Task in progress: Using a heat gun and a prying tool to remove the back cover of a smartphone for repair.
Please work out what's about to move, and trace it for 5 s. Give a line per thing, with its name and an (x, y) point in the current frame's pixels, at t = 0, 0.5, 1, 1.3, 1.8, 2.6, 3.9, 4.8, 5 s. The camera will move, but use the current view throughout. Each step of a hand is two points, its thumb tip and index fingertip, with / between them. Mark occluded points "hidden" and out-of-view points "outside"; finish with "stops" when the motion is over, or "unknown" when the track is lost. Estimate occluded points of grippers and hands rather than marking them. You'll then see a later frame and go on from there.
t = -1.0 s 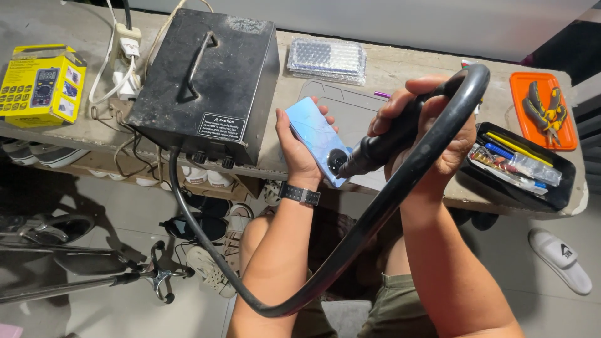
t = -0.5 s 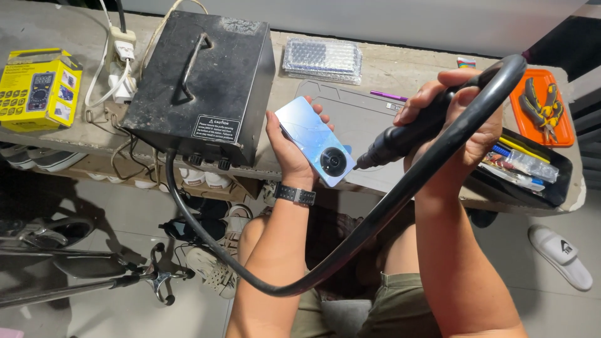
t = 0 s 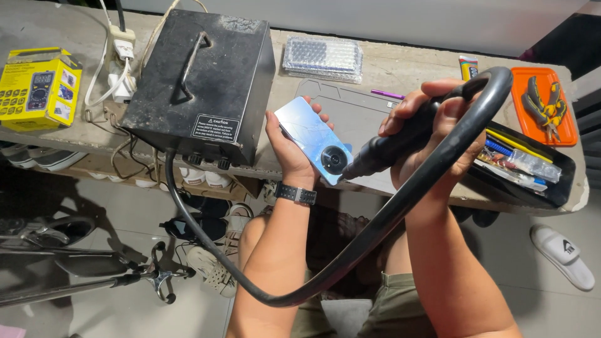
black heat gun with hose: (402, 139) (416, 128) (413, 112) (421, 120) (424, 129) (410, 140) (386, 134) (386, 135) (384, 123)
right hand: (456, 101)/(430, 91) (483, 87)/(455, 80) (485, 66)/(454, 58) (488, 73)/(459, 67) (495, 79)/(466, 73) (483, 96)/(453, 86) (450, 98)/(419, 86) (443, 99)/(418, 87) (447, 83)/(420, 75)

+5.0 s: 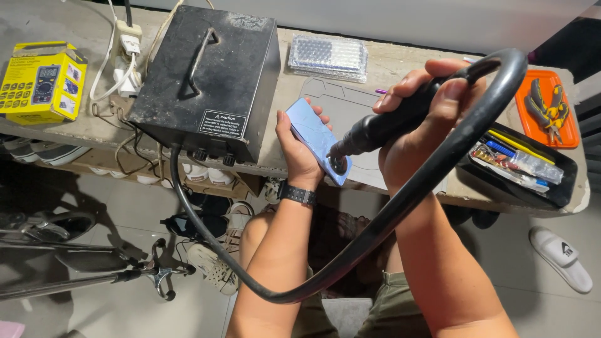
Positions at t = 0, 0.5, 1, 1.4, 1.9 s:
black heat gun with hose: (394, 120) (389, 128) (411, 137) (422, 124) (414, 131)
left hand: (279, 113)/(309, 101) (277, 116)/(306, 102) (268, 116)/(303, 102) stops
right hand: (459, 82)/(430, 73) (446, 88)/(420, 79) (473, 99)/(445, 90) (482, 81)/(459, 76) (473, 92)/(443, 82)

